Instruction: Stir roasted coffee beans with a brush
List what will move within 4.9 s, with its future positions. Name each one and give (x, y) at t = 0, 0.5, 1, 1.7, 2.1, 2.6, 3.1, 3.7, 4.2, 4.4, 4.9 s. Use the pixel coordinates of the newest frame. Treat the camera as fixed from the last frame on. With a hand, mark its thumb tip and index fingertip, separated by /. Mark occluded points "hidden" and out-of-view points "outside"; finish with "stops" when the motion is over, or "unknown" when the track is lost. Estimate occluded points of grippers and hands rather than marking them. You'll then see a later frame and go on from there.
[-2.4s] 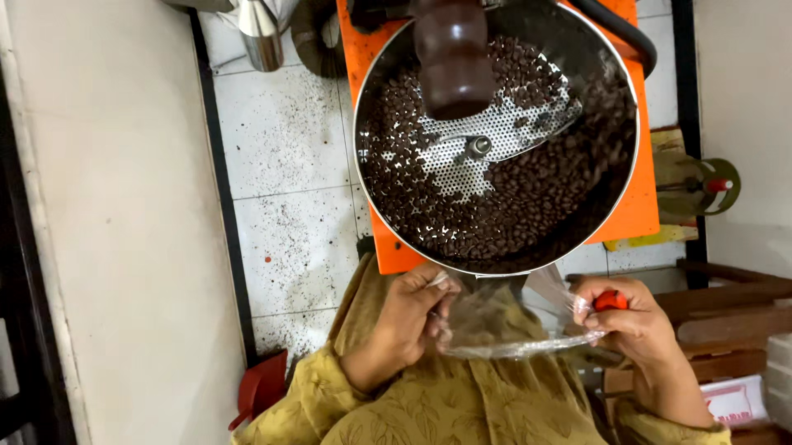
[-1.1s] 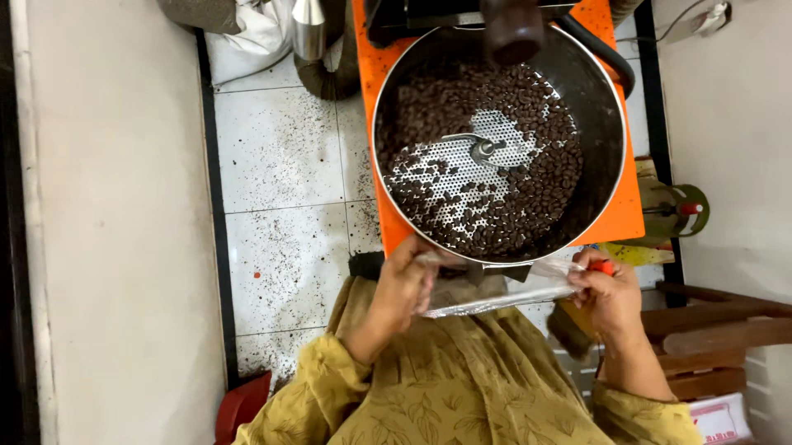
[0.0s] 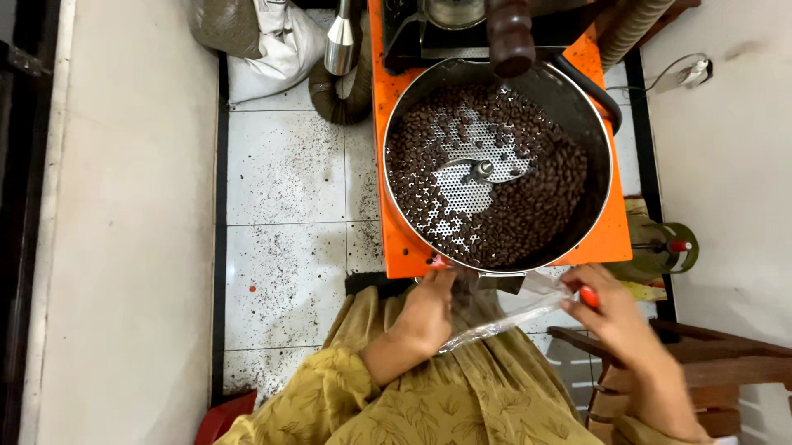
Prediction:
yellow brush with red handle tip: (589, 300) (703, 231) (623, 118) (555, 171) (541, 242) (528, 241) (450, 216) (542, 168) (554, 249) (564, 199) (499, 243)
left hand: (435, 314)/(458, 276) (450, 286)/(462, 277) (456, 283)/(465, 279) (446, 296)/(465, 271) (447, 296)/(468, 281) (453, 291)/(468, 275) (449, 292)/(467, 281) (455, 287)/(468, 278) stops
right hand: (571, 304)/(566, 298) (725, 226)/(698, 195) (608, 79)/(593, 81) (560, 193)/(568, 178) (559, 238)/(540, 233) (547, 241)/(533, 236) (477, 250)/(464, 226) (550, 193)/(550, 180) (577, 250)/(562, 238) (566, 222)/(565, 203) (528, 268)/(513, 257)

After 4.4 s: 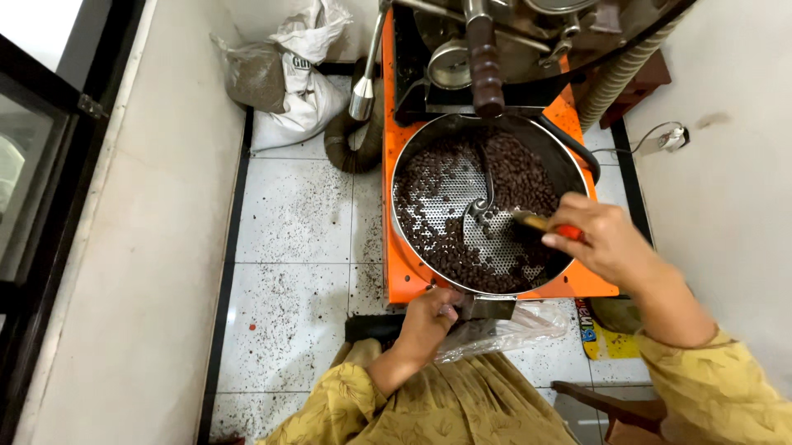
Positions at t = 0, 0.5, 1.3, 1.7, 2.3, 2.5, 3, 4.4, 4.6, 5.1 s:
yellow brush with red handle tip: (540, 224) (484, 255) (461, 173) (445, 169) (532, 248) (530, 234) (509, 238) (519, 184) (532, 229) (517, 245)
right hand: (542, 242)/(541, 227) (507, 275)/(496, 269) (478, 200)/(471, 183) (458, 185)/(456, 174) (551, 239)/(541, 241) (542, 233)/(539, 233) (530, 202)/(521, 213) (526, 184)/(528, 181) (548, 208)/(542, 214) (532, 217)/(528, 224)

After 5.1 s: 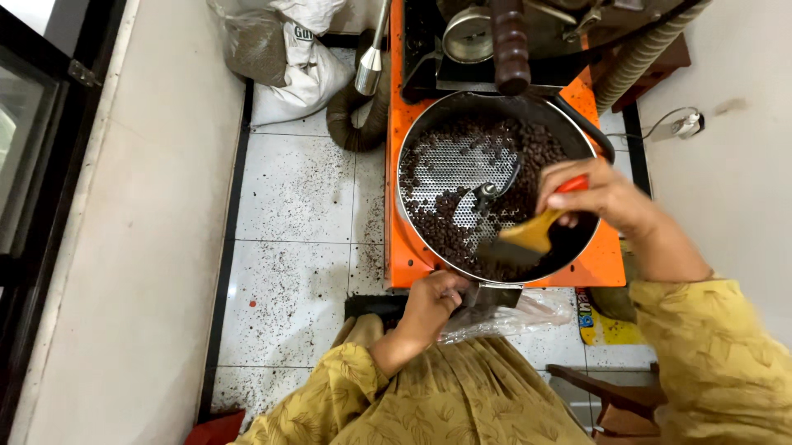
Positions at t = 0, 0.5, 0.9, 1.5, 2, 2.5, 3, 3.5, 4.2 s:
yellow brush with red handle tip: (530, 232) (524, 238) (541, 139) (529, 246) (509, 247) (498, 251) (451, 148) (538, 227) (501, 240)
right hand: (547, 204)/(542, 211) (544, 212)/(537, 220) (553, 167)/(553, 151) (544, 221)/(538, 233) (522, 231)/(515, 238) (511, 242)/(504, 247) (465, 169)/(462, 160) (540, 223)/(560, 231) (514, 234)/(509, 234)

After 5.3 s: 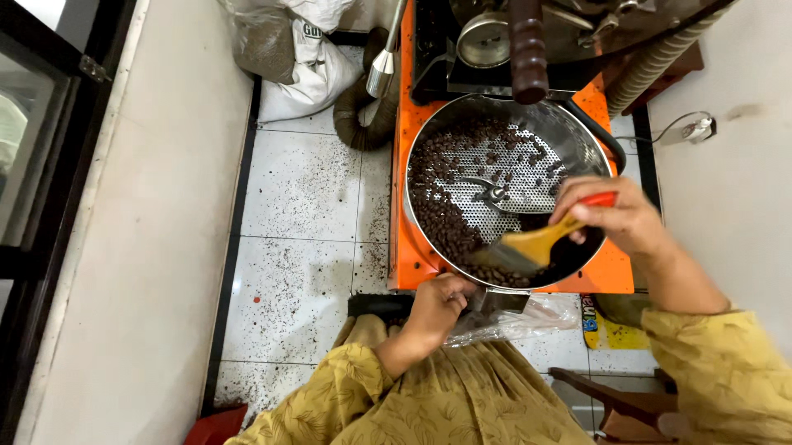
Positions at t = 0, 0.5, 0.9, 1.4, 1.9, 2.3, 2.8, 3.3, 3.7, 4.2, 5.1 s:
yellow brush with red handle tip: (538, 241) (519, 235) (508, 230) (482, 153) (546, 243) (524, 228) (463, 230) (502, 134) (563, 219) (527, 231) (521, 264)
right hand: (568, 215)/(553, 223) (548, 196)/(540, 210) (534, 197)/(522, 207) (493, 184)/(494, 170) (564, 235)/(561, 240) (546, 226)/(537, 225) (480, 228)/(472, 229) (508, 160)/(512, 149) (583, 219)/(583, 222) (565, 221)/(549, 222) (554, 259)/(536, 263)

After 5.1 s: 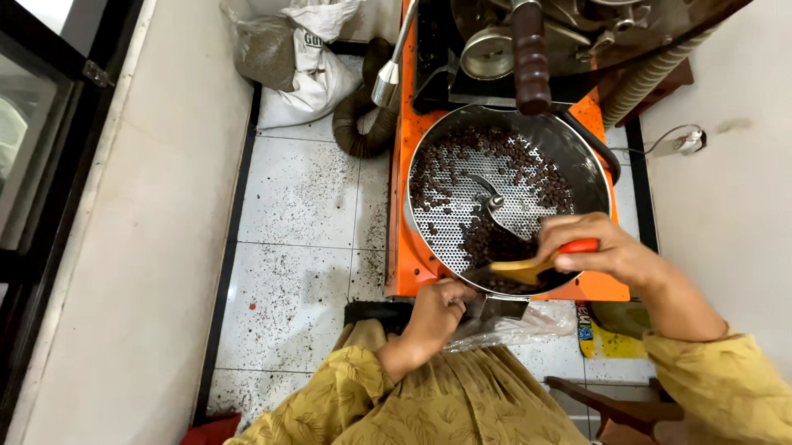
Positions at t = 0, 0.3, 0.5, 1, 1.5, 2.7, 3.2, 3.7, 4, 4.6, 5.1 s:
yellow brush with red handle tip: (523, 268) (519, 264) (510, 238) (507, 148) (569, 219) (488, 240) (471, 236) (522, 136) (542, 164) (535, 258) (524, 248)
right hand: (556, 263)/(538, 267) (546, 260)/(533, 261) (539, 241)/(524, 238) (517, 163)/(514, 156) (582, 233)/(583, 232) (510, 242)/(497, 242) (488, 234)/(482, 235) (555, 128)/(547, 125) (550, 192)/(551, 178) (556, 235)/(543, 244) (541, 212)/(532, 223)

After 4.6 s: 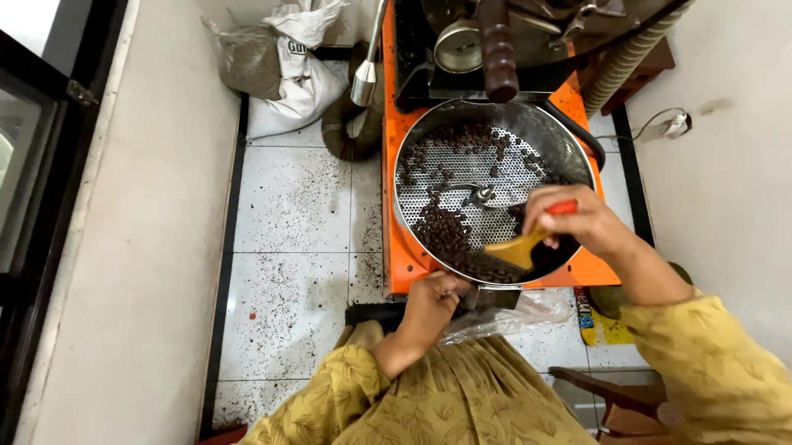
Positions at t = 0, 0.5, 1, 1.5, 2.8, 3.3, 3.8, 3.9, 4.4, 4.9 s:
yellow brush with red handle tip: (521, 245) (510, 236) (505, 237) (499, 183) (512, 240) (454, 210) (486, 144) (511, 156) (530, 249) (513, 254)
right hand: (540, 221)/(528, 231) (523, 199)/(516, 211) (517, 205)/(511, 212) (525, 186)/(514, 182) (528, 218)/(520, 227) (472, 194)/(465, 199) (496, 172)/(500, 159) (518, 182)/(522, 169) (555, 226)/(544, 236) (525, 239)/(522, 243)

